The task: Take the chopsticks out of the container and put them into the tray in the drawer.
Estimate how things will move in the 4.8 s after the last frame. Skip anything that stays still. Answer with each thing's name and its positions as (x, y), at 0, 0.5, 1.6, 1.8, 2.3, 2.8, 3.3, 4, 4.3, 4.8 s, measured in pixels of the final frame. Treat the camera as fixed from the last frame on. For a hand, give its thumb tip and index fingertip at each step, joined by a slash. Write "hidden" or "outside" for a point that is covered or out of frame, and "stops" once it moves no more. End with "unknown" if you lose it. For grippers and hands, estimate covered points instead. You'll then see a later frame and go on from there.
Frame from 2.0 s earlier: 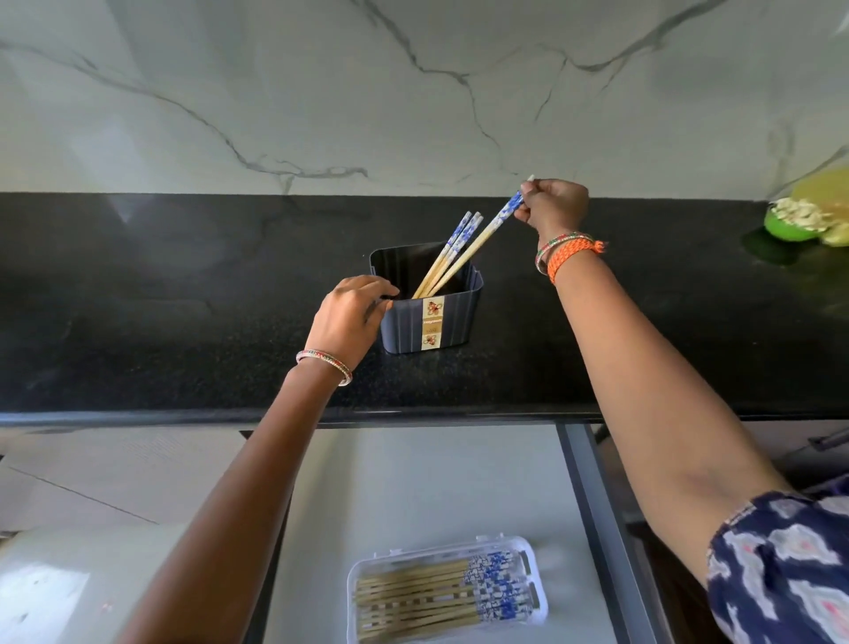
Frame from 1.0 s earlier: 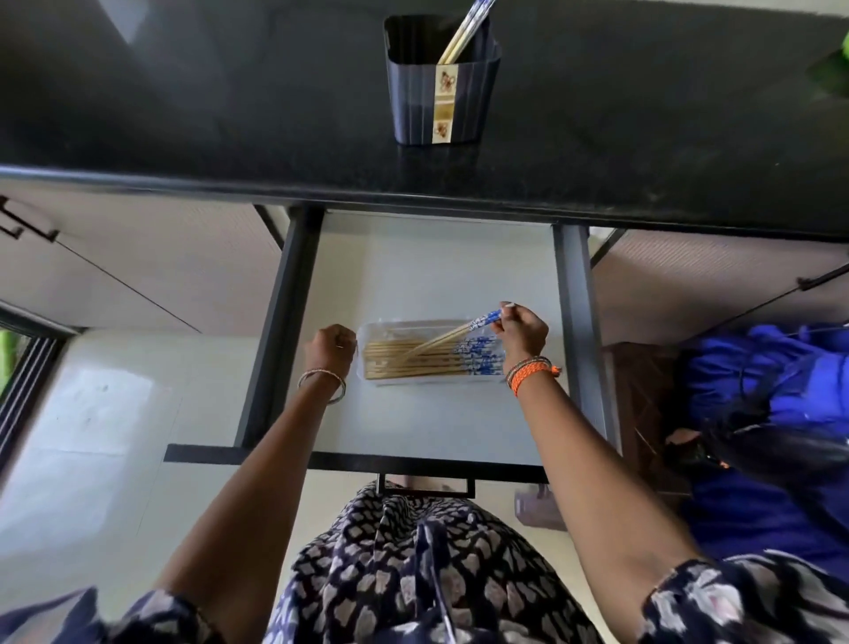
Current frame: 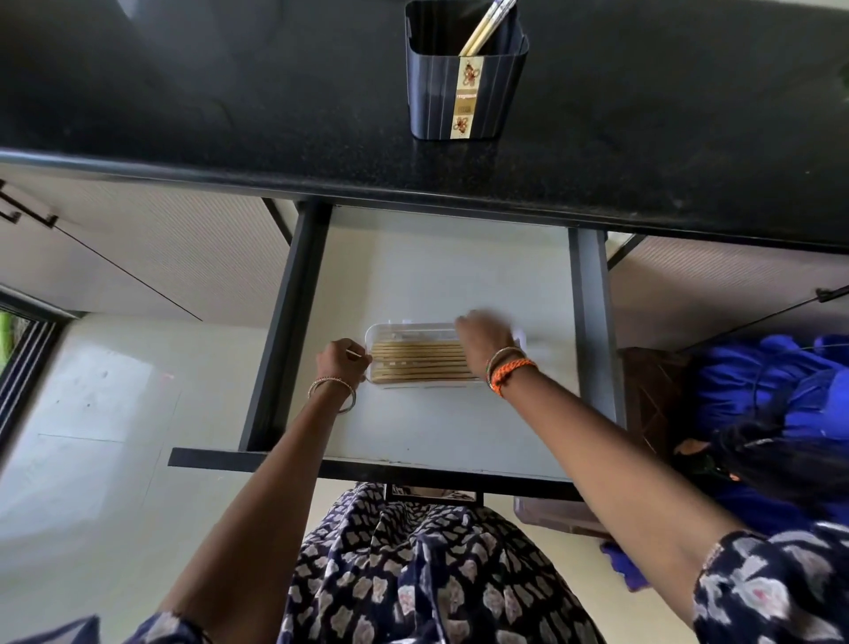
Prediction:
pair of wooden chopsticks with blue-white ends: (488, 27) (488, 27) (488, 27) (493, 20) (502, 22) (506, 19) (550, 131) (445, 354) (437, 357) hidden
left hand: (368, 359)/(363, 358) (365, 355)/(362, 352) (415, 66)/(418, 48) (417, 65)/(419, 49) (418, 71)/(421, 49) (409, 57)/(419, 45) (377, 232)/(388, 217) (366, 350)/(361, 342) (363, 366)/(362, 361) (364, 337)/(367, 317)
right hand: (479, 339)/(469, 328) (462, 356)/(448, 356) outside outside/(518, 0) outside outside (650, 120)/(638, 131) (506, 341)/(502, 350) (483, 353)/(491, 348) (484, 333)/(478, 333)

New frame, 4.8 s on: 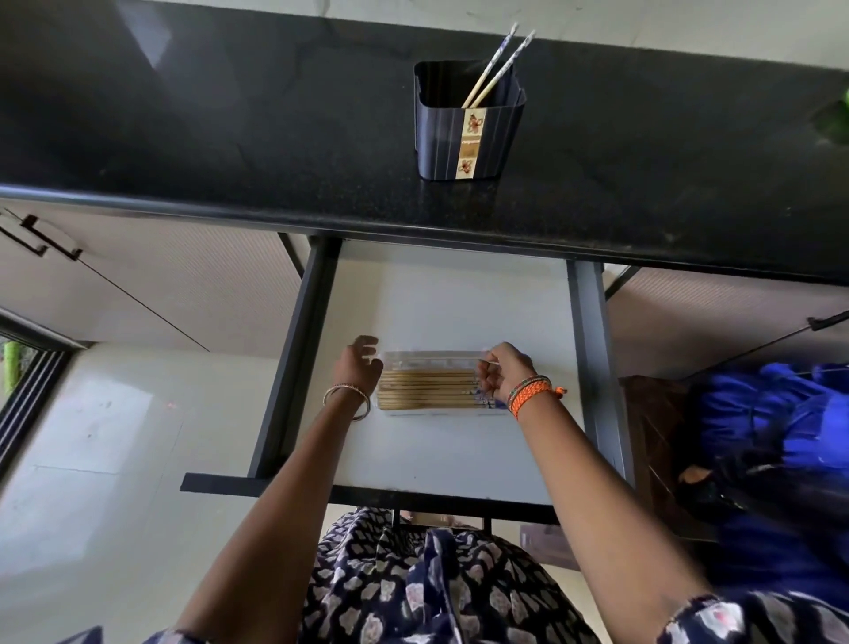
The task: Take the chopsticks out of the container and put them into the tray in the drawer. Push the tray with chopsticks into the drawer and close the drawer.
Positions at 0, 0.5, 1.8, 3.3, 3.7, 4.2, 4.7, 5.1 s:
pair of wooden chopsticks with blue-white ends: (496, 68) (496, 68) (499, 38) hidden hidden hidden hidden hidden
clear plastic tray of chopsticks: (451, 382) (451, 382) (451, 382) (451, 382) (443, 397) (446, 434) (450, 457) (450, 457)
kitchen drawer with black handle: (448, 376) (448, 376) (448, 376) (448, 376) (448, 376) (448, 376) (445, 376) (450, 322)
left hand: (373, 364)/(376, 344) (409, 144)/(425, 123) (435, 67)/(441, 16) (383, 386)/(369, 369) (362, 385)/(369, 367) (367, 422)/(353, 407) (382, 492)/(401, 474) (392, 398)/(407, 387)
right hand: (489, 360)/(484, 360) (528, 129)/(510, 122) outside (447, 370)/(439, 366) (524, 376)/(501, 364) (528, 409)/(508, 393) (515, 531)/(482, 516) (516, 450)/(490, 436)

